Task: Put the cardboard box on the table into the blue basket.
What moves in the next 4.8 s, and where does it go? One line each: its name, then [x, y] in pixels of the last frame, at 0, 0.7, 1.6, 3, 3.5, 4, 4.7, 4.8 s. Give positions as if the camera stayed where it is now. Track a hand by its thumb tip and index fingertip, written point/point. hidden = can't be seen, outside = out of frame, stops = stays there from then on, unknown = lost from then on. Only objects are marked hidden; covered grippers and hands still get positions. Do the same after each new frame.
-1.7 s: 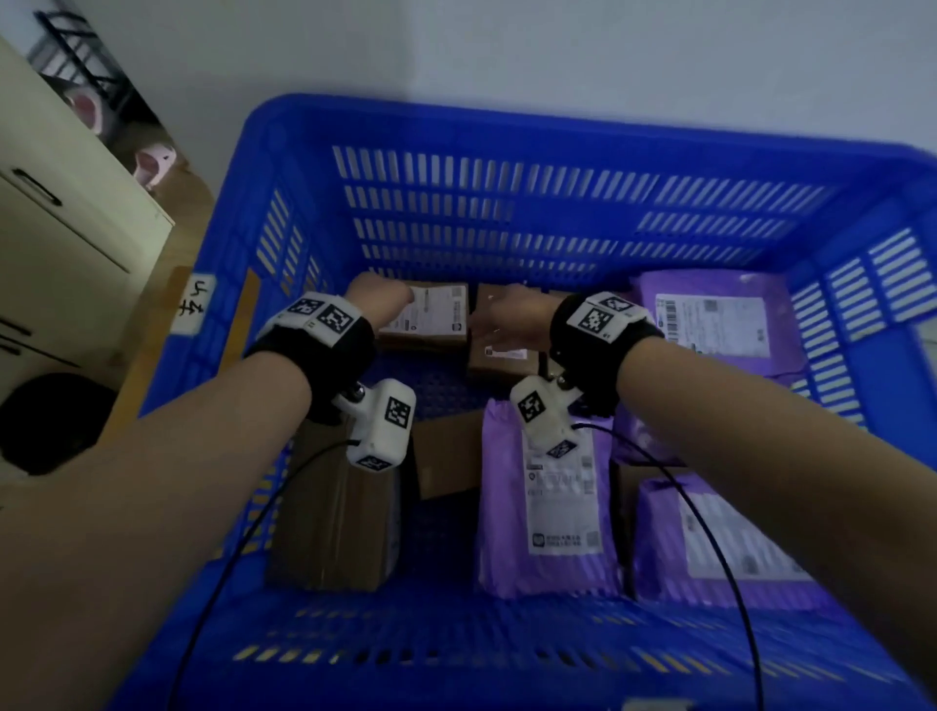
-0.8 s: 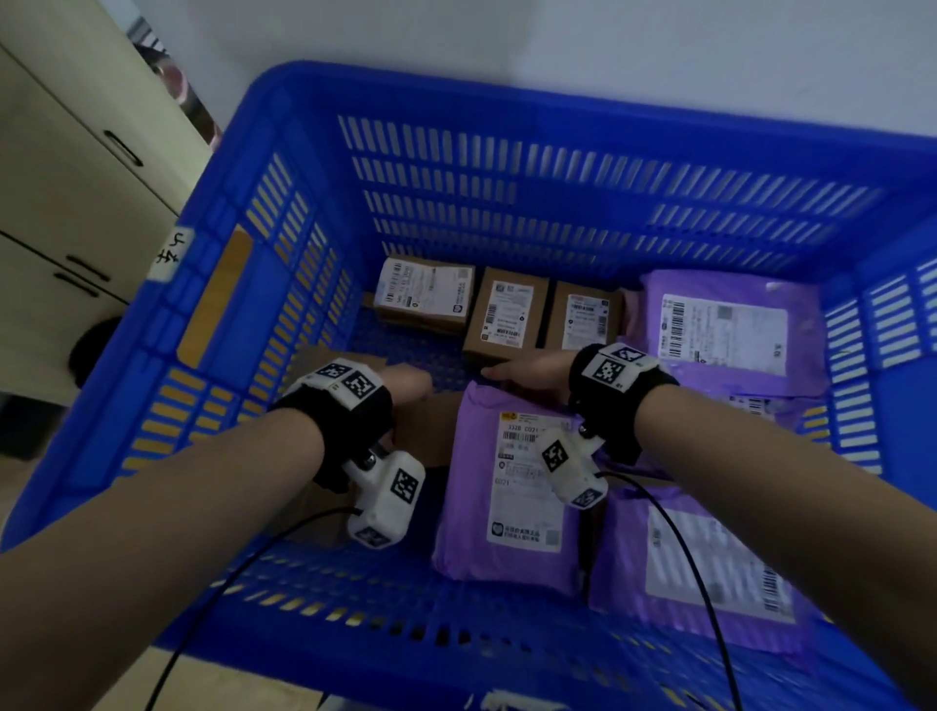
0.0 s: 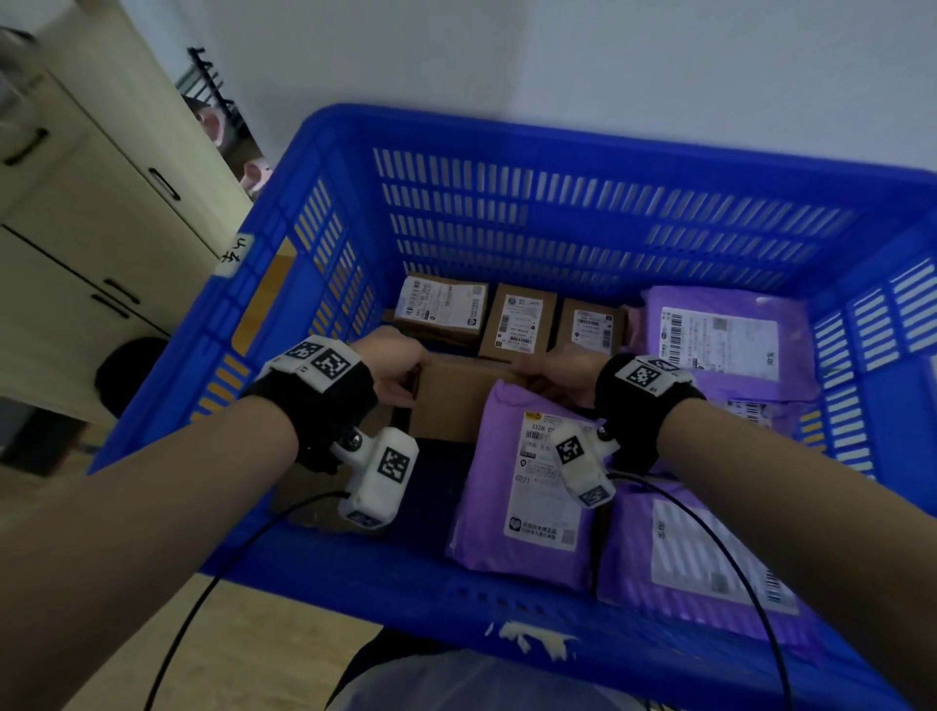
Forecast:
small brown cardboard box: [454, 397] [473, 367] [474, 282] [412, 336] [424, 341] [430, 347] [425, 347] [419, 345]
left hand: [429, 368]/[430, 372] [434, 356]/[424, 337] [425, 248]/[430, 245] [428, 307]/[387, 294] [455, 326]/[391, 276] [466, 337]/[424, 300] [457, 333]/[423, 301] [451, 330]/[415, 296]
right hand: [508, 368]/[518, 386] [529, 372]/[533, 360] [536, 283]/[533, 276] [452, 316]/[456, 313] [463, 312]/[462, 300] [471, 335]/[462, 284] [475, 343]/[466, 293] [473, 343]/[462, 293]

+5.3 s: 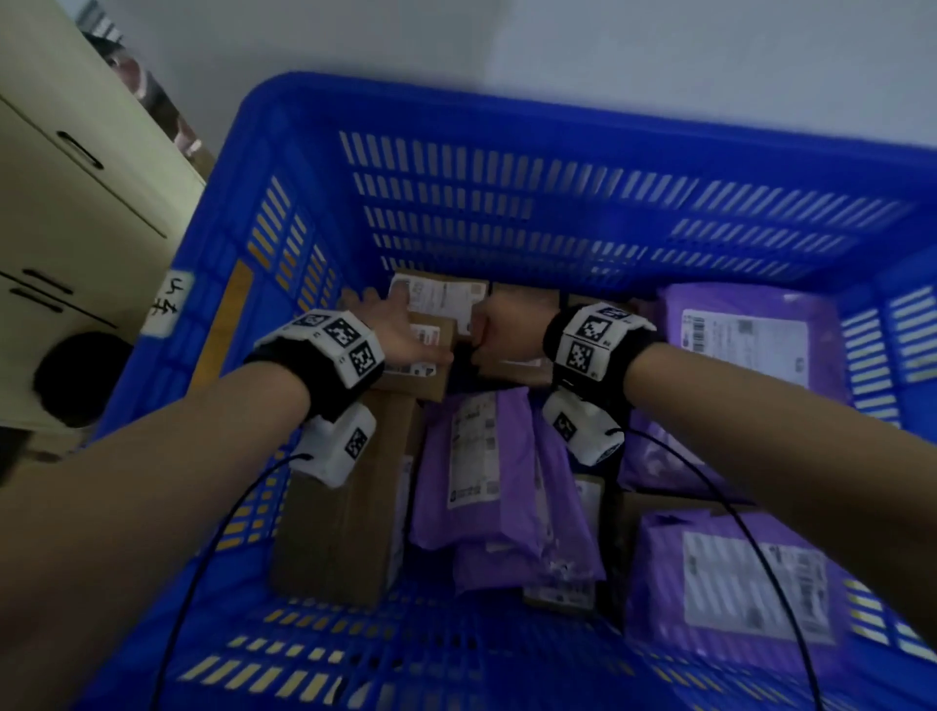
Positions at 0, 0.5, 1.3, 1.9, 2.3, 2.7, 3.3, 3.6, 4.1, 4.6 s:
small brown cardboard box: [420, 356] [414, 376] [439, 380] [399, 381] [407, 381] [401, 345] [419, 334] [422, 353] [383, 487] [383, 487]
purple mailer bag with white label: [476, 469] [474, 477] [475, 510] [468, 509] stops
left hand: [456, 356]/[402, 288] [463, 364]/[417, 298] [484, 347]/[437, 289] [453, 358]/[404, 294] [459, 367]/[420, 311] [457, 368]/[423, 316] [459, 369]/[407, 308] [443, 371]/[404, 310] [349, 378]/[337, 394] [363, 389]/[327, 397]
right hand: [471, 356]/[484, 347] [478, 461]/[464, 394] [525, 407]/[518, 430] [465, 420]/[472, 418] [484, 367]/[479, 360] [466, 339]/[458, 295] [467, 326]/[463, 317] [470, 356]/[461, 334] [423, 424]/[425, 420] [414, 427]/[413, 401]

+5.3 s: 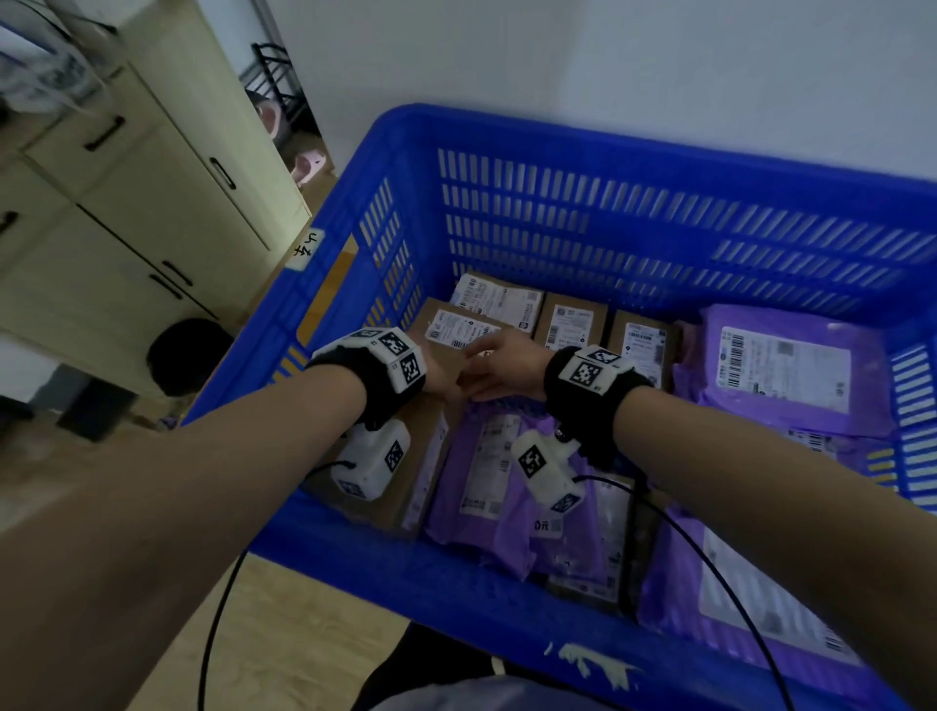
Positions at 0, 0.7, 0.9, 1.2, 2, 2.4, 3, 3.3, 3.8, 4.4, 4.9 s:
long taped cardboard box: [403, 457] [407, 393] [438, 352] [496, 311] [532, 305] [562, 314] [463, 371] [418, 420] [409, 442] [416, 453] [404, 457]
left hand: [467, 388]/[421, 333] [469, 324]/[417, 251] [480, 276]/[421, 202] [483, 237]/[445, 188] [535, 273]/[520, 160] [556, 333]/[551, 219] [468, 338]/[438, 318] [441, 296]/[400, 330] [414, 336]/[409, 346] [497, 381]/[469, 368] [496, 389]/[448, 385]
right hand: [468, 369]/[461, 358] [502, 378]/[495, 368] [508, 344]/[498, 344] [550, 280]/[533, 295] [568, 329]/[581, 224] [581, 323]/[579, 200] [540, 329]/[536, 312] [491, 350]/[489, 358] [484, 354]/[479, 374] [482, 371]/[482, 385] [475, 365]/[477, 385]

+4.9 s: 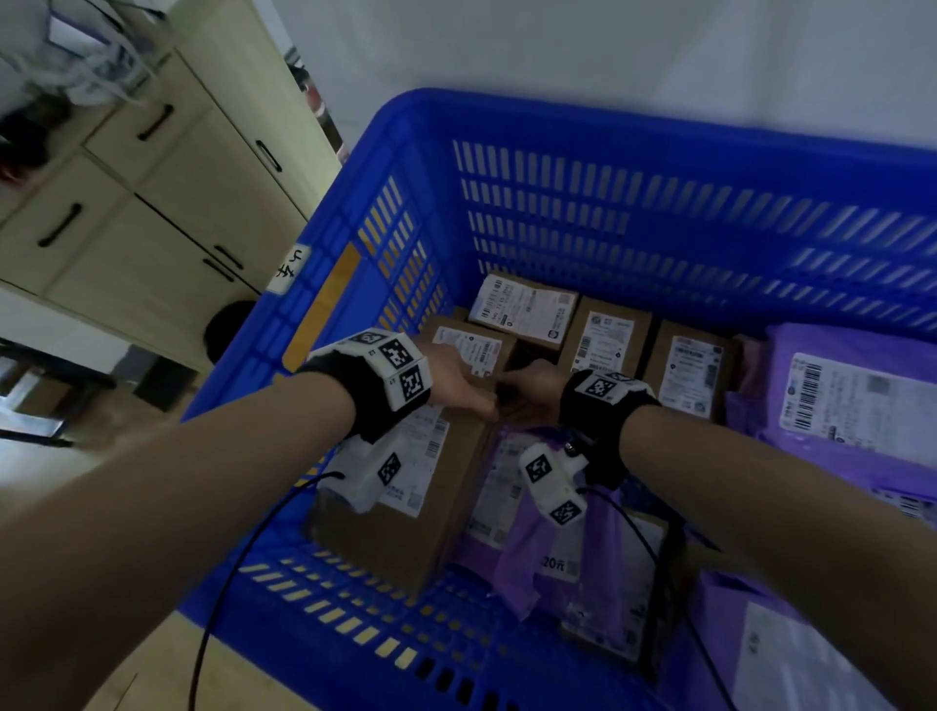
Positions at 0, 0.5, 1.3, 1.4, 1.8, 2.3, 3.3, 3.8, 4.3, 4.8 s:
long taped cardboard box: [407, 481] [414, 483] [404, 484] [405, 487] [403, 493] [399, 501] [402, 496] [413, 485] [396, 501] [397, 530]
purple mailer bag with white label: [509, 513] [514, 508] [533, 499] [546, 501] [521, 521] [511, 530] [511, 530] [511, 530] [511, 532] [521, 539]
left hand: [507, 416]/[459, 404] [513, 410]/[470, 378] [473, 436]/[472, 371] [472, 436]/[473, 375] [471, 419]/[476, 374] [469, 426]/[454, 390] [469, 412]/[435, 358] [417, 417]/[408, 393] [445, 393]/[443, 396] [552, 473]/[560, 463]
right hand: [493, 379]/[495, 400] [526, 420]/[536, 422] [555, 433]/[559, 417] [567, 433]/[565, 416] [548, 442]/[565, 442] [491, 367]/[520, 316] [485, 395]/[497, 396] [474, 420]/[487, 422] [513, 444]/[528, 426] [615, 499]/[606, 462]

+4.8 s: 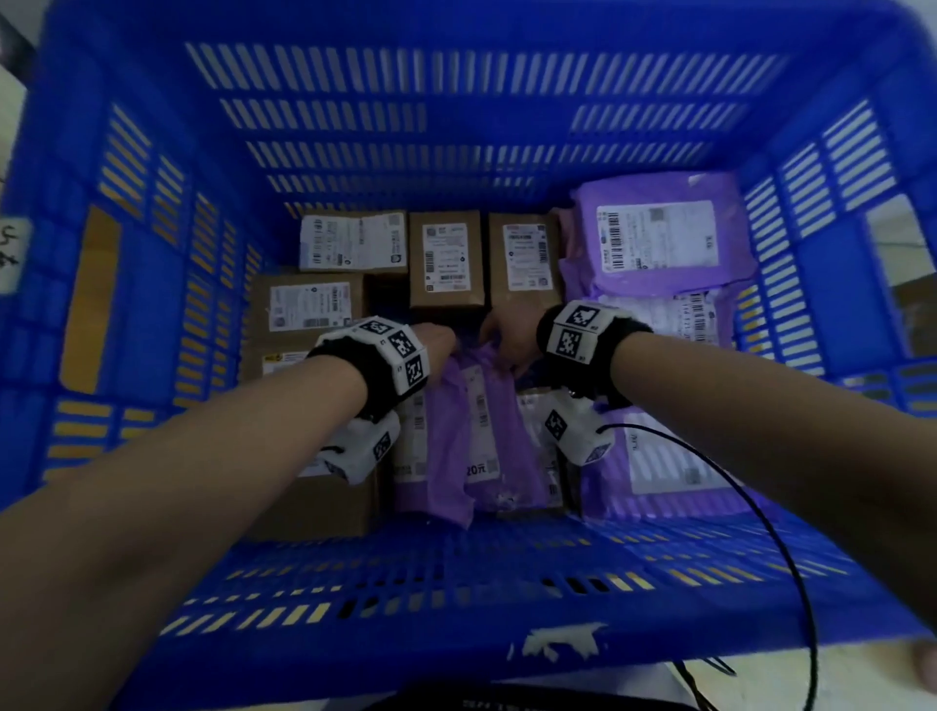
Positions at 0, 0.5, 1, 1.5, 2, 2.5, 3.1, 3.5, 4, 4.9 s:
purple mailer bag with white label: [432, 440] [451, 431] [451, 442] [450, 449] stops
purple mailer bag with white label: [496, 432] [534, 426] [530, 436] [535, 444] stops
cardboard box with peeling white label: [916, 315] [916, 315] [916, 315] [916, 315] [916, 315] [916, 315] outside outside outside [709, 72]
left hand: [441, 376]/[446, 366] [462, 351]/[453, 354] [468, 376]/[463, 338] [505, 244]/[499, 229] outside outside outside outside outside [814, 114]/[631, 64]
right hand: [501, 376]/[484, 349] [564, 359]/[532, 346] [548, 375]/[530, 345] [562, 275]/[562, 266] outside outside outside outside outside [837, 215]/[856, 99]

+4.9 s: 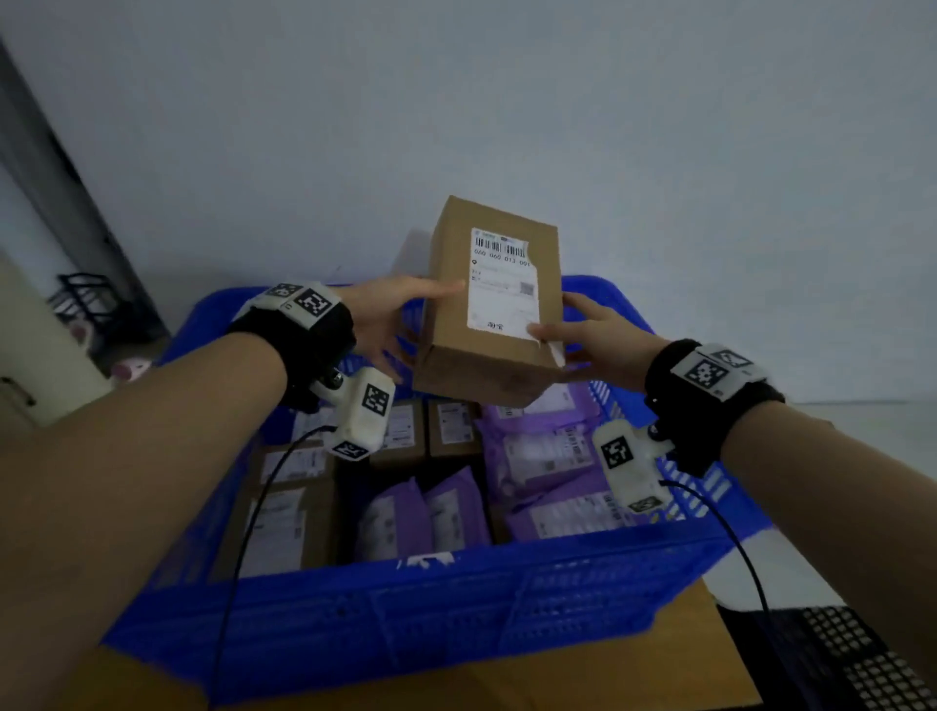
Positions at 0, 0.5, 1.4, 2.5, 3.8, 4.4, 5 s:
cardboard box with peeling white label: [490, 301] [364, 365] [372, 386] [401, 395] hidden hidden hidden
brown cardboard box with barcode label: [840, 484] [840, 484] [840, 484] [840, 484] [840, 484] [836, 449] [829, 438]
left hand: [473, 295]/[444, 296] [337, 377]/[319, 361] [314, 368]/[316, 377] [347, 410]/[349, 408] [851, 320]/[838, 310] [799, 434]/[775, 411] [797, 448]/[779, 431]
right hand: [529, 335]/[536, 301] [415, 356]/[422, 368] [426, 364]/[435, 381] [444, 400]/[448, 370] [911, 333]/[909, 315] [858, 457]/[858, 456] [846, 462]/[845, 452]

